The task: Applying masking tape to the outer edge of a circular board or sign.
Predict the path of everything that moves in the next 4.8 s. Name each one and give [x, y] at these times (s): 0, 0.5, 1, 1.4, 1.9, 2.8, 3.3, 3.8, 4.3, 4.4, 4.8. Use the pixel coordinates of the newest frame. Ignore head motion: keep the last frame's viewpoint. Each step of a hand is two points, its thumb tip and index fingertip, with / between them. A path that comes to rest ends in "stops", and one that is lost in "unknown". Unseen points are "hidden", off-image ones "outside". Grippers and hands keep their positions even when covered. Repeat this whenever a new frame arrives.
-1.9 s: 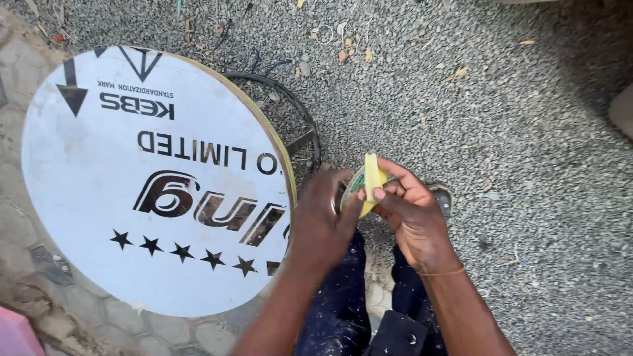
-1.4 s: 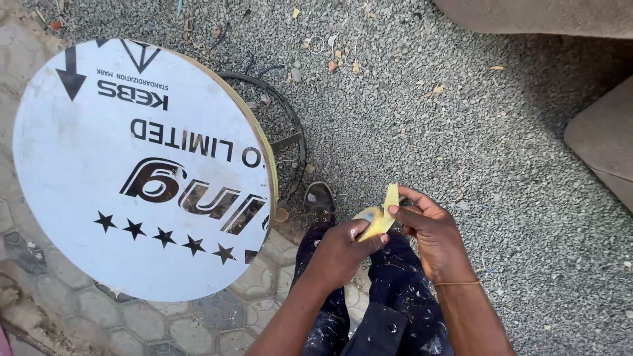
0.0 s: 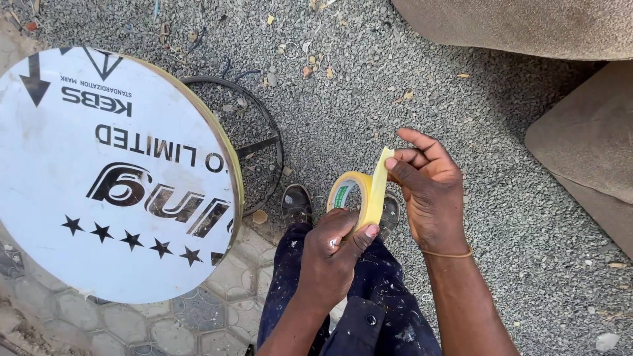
yellow masking tape roll: [355, 203] [350, 200] [335, 217] [138, 95] [98, 50] [96, 47] [96, 45] [96, 43] [90, 38] stops
left hand: [374, 226]/[360, 248] [363, 229]/[368, 226] [358, 220]/[356, 256] [184, 102]/[169, 75] [143, 58]/[124, 49] [141, 57]/[124, 52] [140, 54]/[123, 50] [140, 53]/[124, 49] [128, 46]/[117, 48] stops
right hand: [389, 162]/[400, 132] [372, 180]/[366, 160] [343, 187]/[334, 181] [232, 169]/[246, 153] [171, 74]/[173, 73] [204, 123]/[235, 115] [208, 116]/[226, 109] [207, 109]/[230, 100] [224, 157]/[253, 151] [218, 142]/[245, 137] [211, 127]/[239, 124]

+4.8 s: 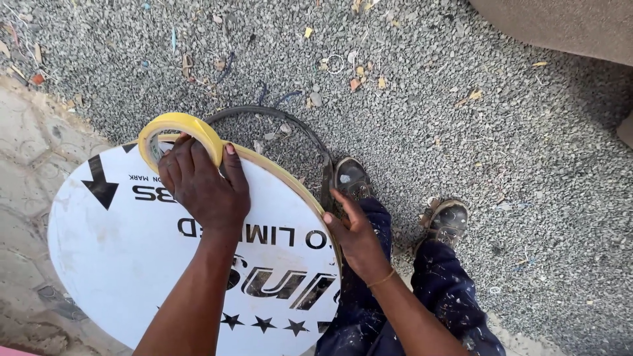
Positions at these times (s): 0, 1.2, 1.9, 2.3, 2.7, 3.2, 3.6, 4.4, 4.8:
yellow masking tape roll: [180, 145] [183, 145] [180, 147] [177, 145] [182, 143] [59, 145] [61, 145] [67, 145] [56, 146]
left hand: [225, 147]/[206, 145] [229, 148]/[208, 145] [224, 151]/[205, 149] [221, 147]/[203, 142] [228, 142]/[207, 138] [115, 142]/[87, 139] [106, 137]/[84, 137] [97, 133]/[88, 136] [87, 125]/[77, 133]
right hand: [322, 214]/[331, 187] [352, 243]/[355, 252] [342, 261]/[341, 243] [318, 251]/[325, 217] [244, 164]/[236, 141] [262, 189]/[256, 159] [97, 135]/[107, 131] [93, 131]/[132, 140] [150, 131]/[186, 152]

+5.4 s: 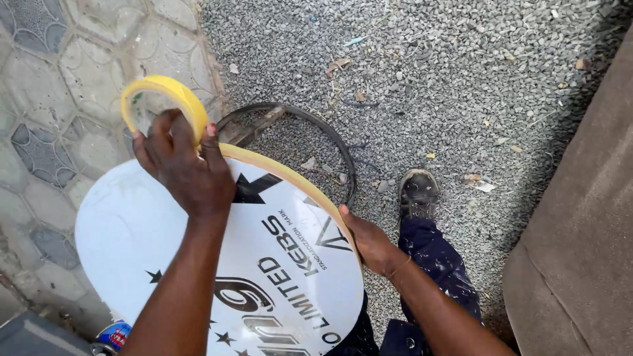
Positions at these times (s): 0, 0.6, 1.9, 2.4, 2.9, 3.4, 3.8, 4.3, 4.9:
yellow masking tape roll: [164, 112] [171, 106] [165, 112] outside outside [10, 185] [19, 185] [18, 193] [19, 210]
left hand: [209, 128]/[190, 117] [209, 121]/[189, 112] [197, 122]/[188, 119] [14, 178]/[14, 185] [1, 179]/[27, 186] [7, 181]/[36, 187] [15, 180]/[43, 189] [12, 187]/[44, 194] [16, 201]/[37, 205]
right hand: [343, 209]/[322, 231] [233, 143]/[235, 168] [256, 171]/[254, 177] [184, 164]/[190, 138] [83, 175]/[77, 163] [70, 183]/[73, 169] [127, 178]/[131, 154] [111, 184]/[105, 161] [83, 179]/[109, 178]

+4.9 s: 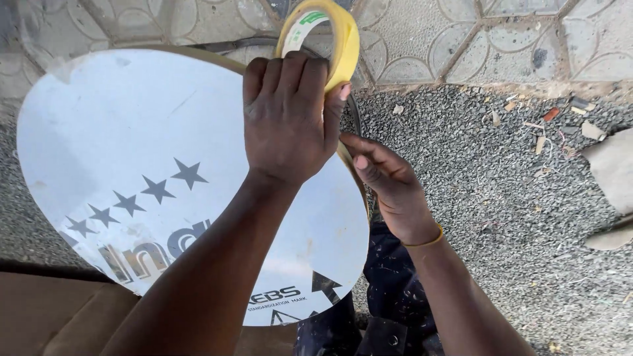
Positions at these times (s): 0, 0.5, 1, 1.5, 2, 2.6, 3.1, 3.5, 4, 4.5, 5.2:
yellow masking tape roll: [316, 45] [304, 61] [327, 67] [330, 65] [324, 63] [323, 66] [317, 56] [321, 61] stops
left hand: [343, 83]/[323, 78] [330, 83]/[316, 81] [338, 79]/[317, 50] [345, 79]/[316, 53] [338, 81]/[314, 73] [336, 82]/[313, 74] [333, 82]/[310, 77] [336, 85]/[312, 77] [341, 85]/[313, 78] [336, 84]/[312, 78] [336, 81]/[315, 82]
right hand: [357, 161]/[342, 137] [350, 228]/[353, 165] [339, 172]/[342, 165] [354, 206]/[349, 166] [348, 196]/[339, 173] [358, 209]/[343, 173] [345, 200]/[344, 166] [335, 155]/[362, 182] [330, 234]/[339, 176] [339, 188]/[340, 176] [331, 220]/[348, 160]

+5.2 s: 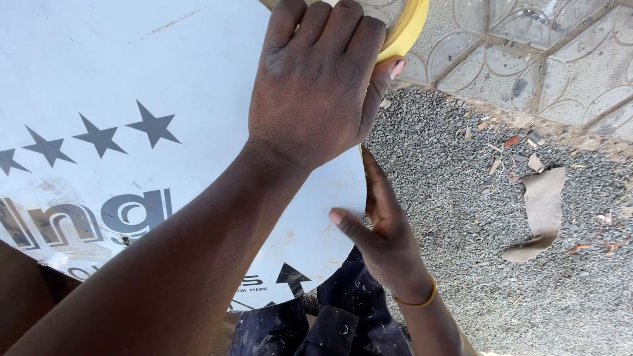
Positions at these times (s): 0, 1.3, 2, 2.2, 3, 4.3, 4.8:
yellow masking tape roll: [386, 20] hidden [423, 265] [405, 262] [412, 207] [347, 48] [369, 129]
left hand: [398, 53]/[368, 47] [394, 103]/[389, 80] [332, 263]/[311, 265] [342, 201]/[298, 210] [317, 138]/[288, 168] [318, 119]/[284, 149] [327, 123]/[288, 154]
right hand: [333, 215]/[361, 150] [387, 250]/[375, 257] [398, 275]/[422, 244] [386, 276]/[403, 241] [395, 220]/[422, 198] [347, 85]/[344, 58] [331, 180]/[356, 111]

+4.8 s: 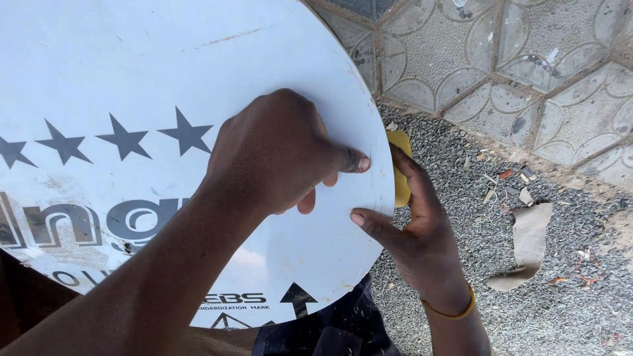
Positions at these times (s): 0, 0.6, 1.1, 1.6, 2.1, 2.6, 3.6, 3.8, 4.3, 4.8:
yellow masking tape roll: [398, 168] [398, 198] [406, 185] [398, 211] [401, 193] [399, 204] [396, 221] [439, 226] [436, 211] [448, 214]
right hand: [356, 216]/[384, 149] [383, 227]/[383, 181] [373, 204]/[386, 164] [362, 237]/[379, 187] [409, 208]/[384, 182] [375, 191]/[373, 172] [392, 241]/[382, 223] [402, 247]/[411, 245] [423, 242]/[408, 240] [414, 249]/[419, 234]

